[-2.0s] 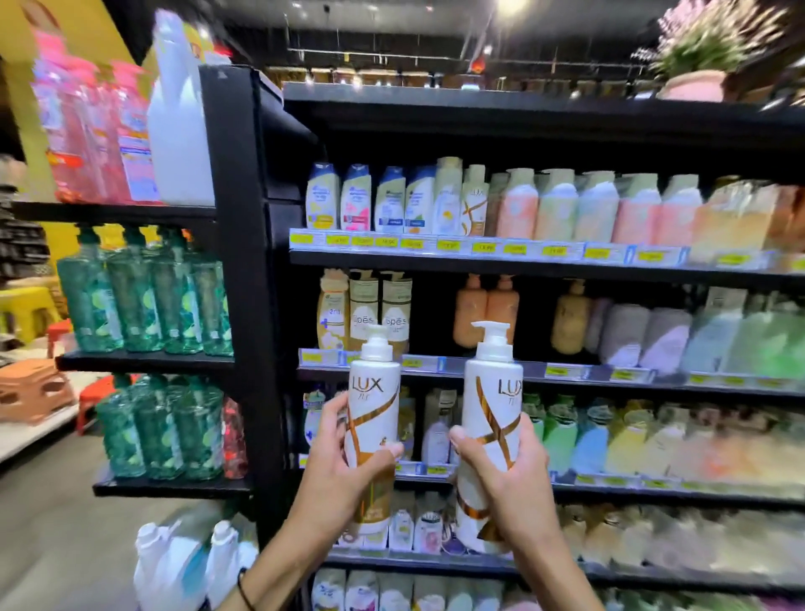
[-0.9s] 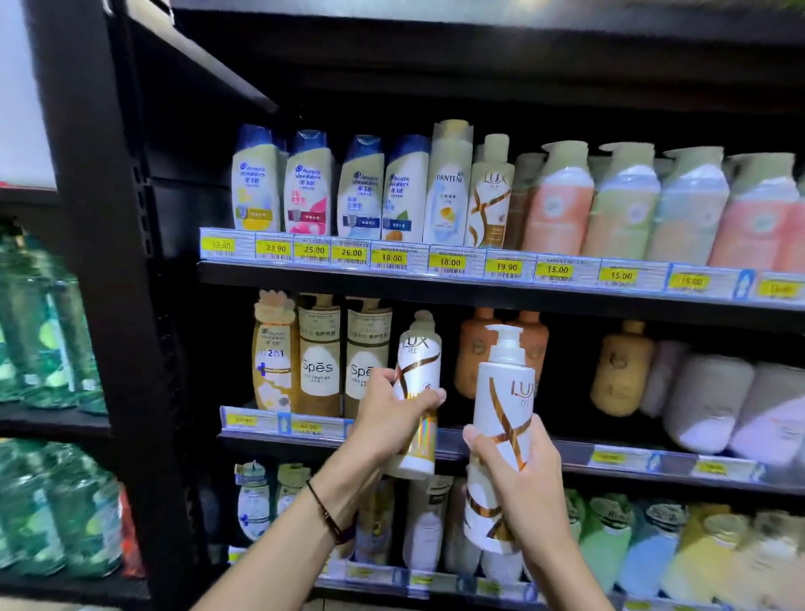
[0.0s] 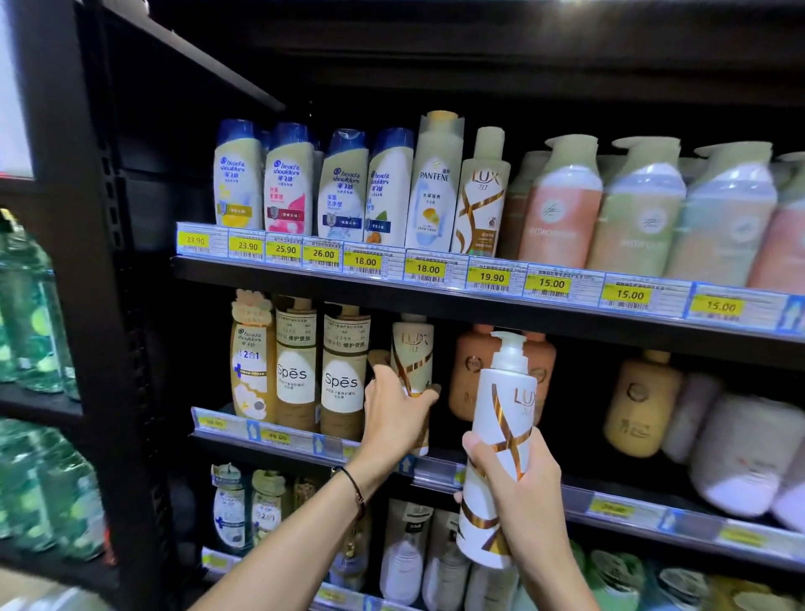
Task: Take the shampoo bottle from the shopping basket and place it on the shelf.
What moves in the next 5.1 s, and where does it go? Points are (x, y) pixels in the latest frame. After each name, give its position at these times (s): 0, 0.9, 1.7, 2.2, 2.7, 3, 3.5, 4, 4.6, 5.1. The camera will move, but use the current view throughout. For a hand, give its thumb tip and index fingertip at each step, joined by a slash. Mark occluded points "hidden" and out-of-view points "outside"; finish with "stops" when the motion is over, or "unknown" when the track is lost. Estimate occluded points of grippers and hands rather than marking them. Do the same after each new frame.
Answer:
white LUX pump bottle with gold base: (411, 378) (407, 379) (387, 382) (387, 382) (387, 382) (387, 382) (387, 382) (387, 382) hidden hidden
white LUX pump bottle with gold ribbons: (499, 454) (490, 450) (477, 404) (462, 388) (437, 393) (434, 391) (432, 390) (432, 390) hidden hidden
left hand: (436, 387)/(404, 386) (428, 408)/(380, 375) (371, 414)/(349, 412) (343, 459)/(326, 434) (344, 459)/(328, 433) (344, 460)/(328, 433) (341, 461)/(326, 436) outside outside outside
right hand: (463, 442)/(482, 433) (456, 438)/(476, 432) (466, 385)/(469, 386) (442, 380)/(451, 384) (409, 400)/(448, 412) (402, 401)/(446, 412) (432, 436)/(472, 407) outside outside outside

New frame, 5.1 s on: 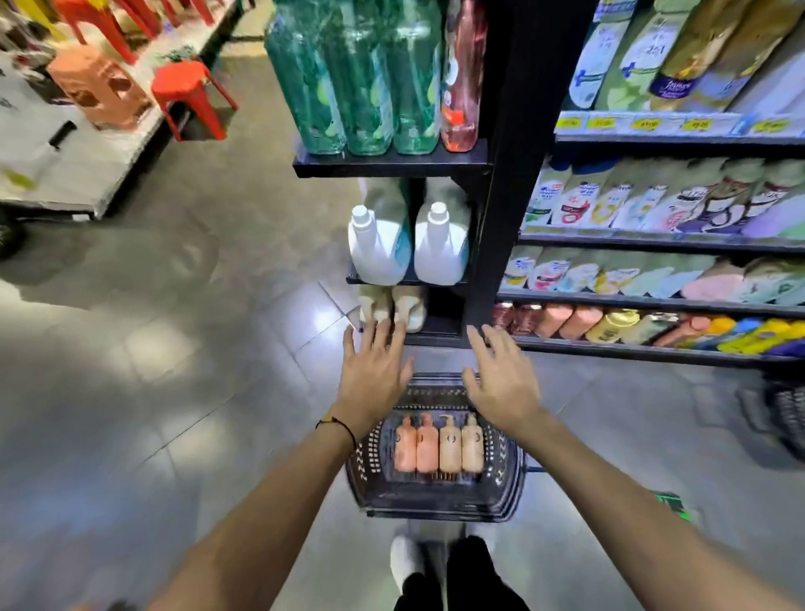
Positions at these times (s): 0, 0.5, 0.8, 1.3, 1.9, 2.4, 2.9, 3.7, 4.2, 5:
orange KYIO pump bottle: (405, 446) (405, 446) (405, 446) (406, 438) (389, 441) (388, 440) (387, 433) (417, 296) (415, 244) outside
orange KYIO pump bottle: (428, 446) (428, 446) (428, 446) (428, 446) (425, 444) (425, 447) (444, 438) (515, 298) (570, 263) outside
left hand: (408, 358)/(396, 325) (404, 405)/(397, 385) (396, 429)/(389, 415) (416, 454)/(415, 455) (401, 448)/(384, 444) (399, 449)/(382, 441) (398, 439)/(380, 431) (443, 311)/(416, 294) (451, 269)/(409, 224) outside
right hand: (468, 365)/(474, 326) (451, 410)/(456, 388) (445, 438)/(450, 417) (436, 459)/(442, 441) (416, 452)/(435, 439) (419, 454)/(435, 443) (428, 435)/(445, 427) (502, 310)/(519, 280) (551, 292)/(586, 241) outside

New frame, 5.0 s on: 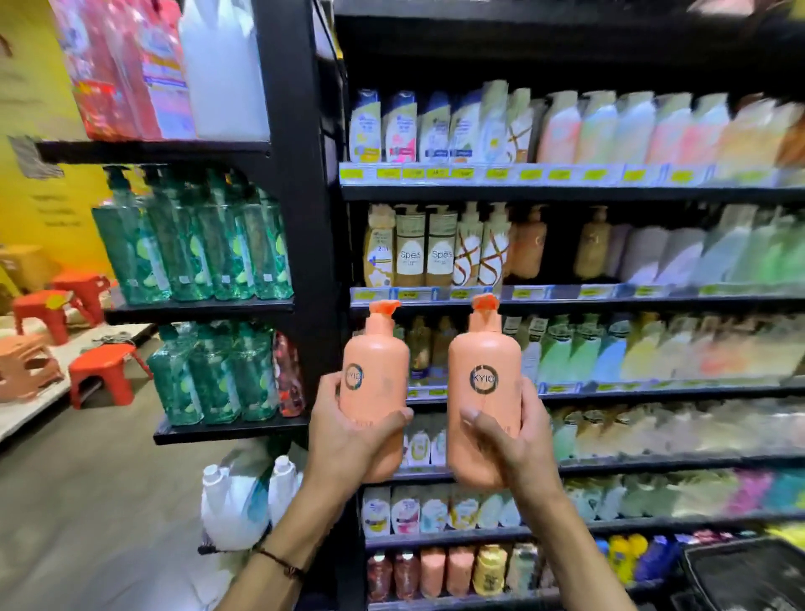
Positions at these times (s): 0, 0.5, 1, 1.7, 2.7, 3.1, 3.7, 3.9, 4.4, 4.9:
orange KYIO pump bottle: (375, 397) (525, 334) (536, 285) (548, 249) (536, 251) (526, 250) (520, 255) stops
orange KYIO pump bottle: (484, 399) (622, 335) (608, 295) (614, 269) (609, 255) (610, 253) (602, 245) (589, 244) (560, 254) (556, 253)
left hand: (413, 418)/(366, 386) (572, 342)/(516, 321) (568, 290)/(530, 276) (571, 260)/(535, 247) (559, 261)/(523, 231) (541, 258)/(518, 239) (503, 280)/(488, 276) (498, 289)/(482, 284) stops
right hand: (465, 415)/(486, 386) (616, 347)/(616, 322) (602, 302)/(604, 287) (608, 273)/(607, 262) (604, 259)/(601, 250) (609, 252)/(605, 247) (594, 249)/(602, 241) (576, 251)/(589, 239) (552, 263)/(560, 261) (544, 267)/(560, 273)

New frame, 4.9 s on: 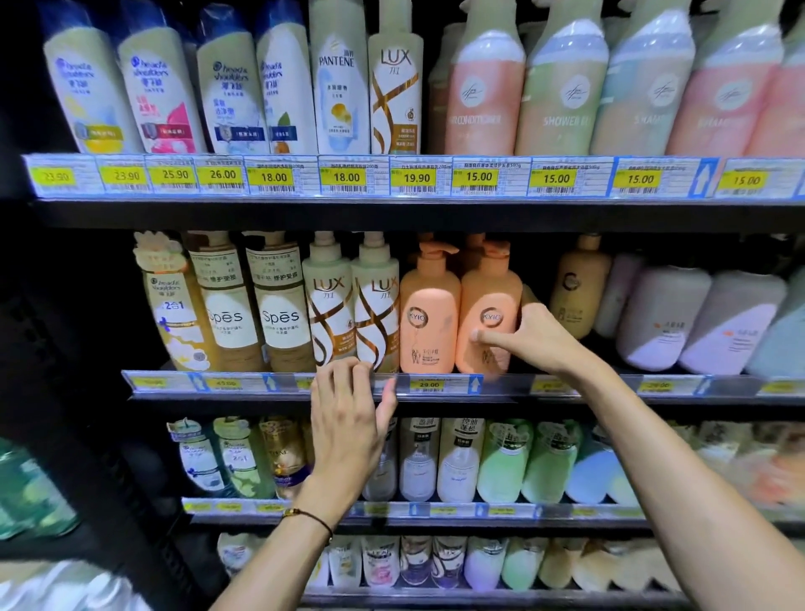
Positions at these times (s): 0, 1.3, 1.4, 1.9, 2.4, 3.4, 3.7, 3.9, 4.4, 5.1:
left hand: (384, 378)/(361, 373) outside outside outside outside outside outside outside outside outside
right hand: (471, 337)/(499, 348) outside outside outside outside outside outside outside outside outside

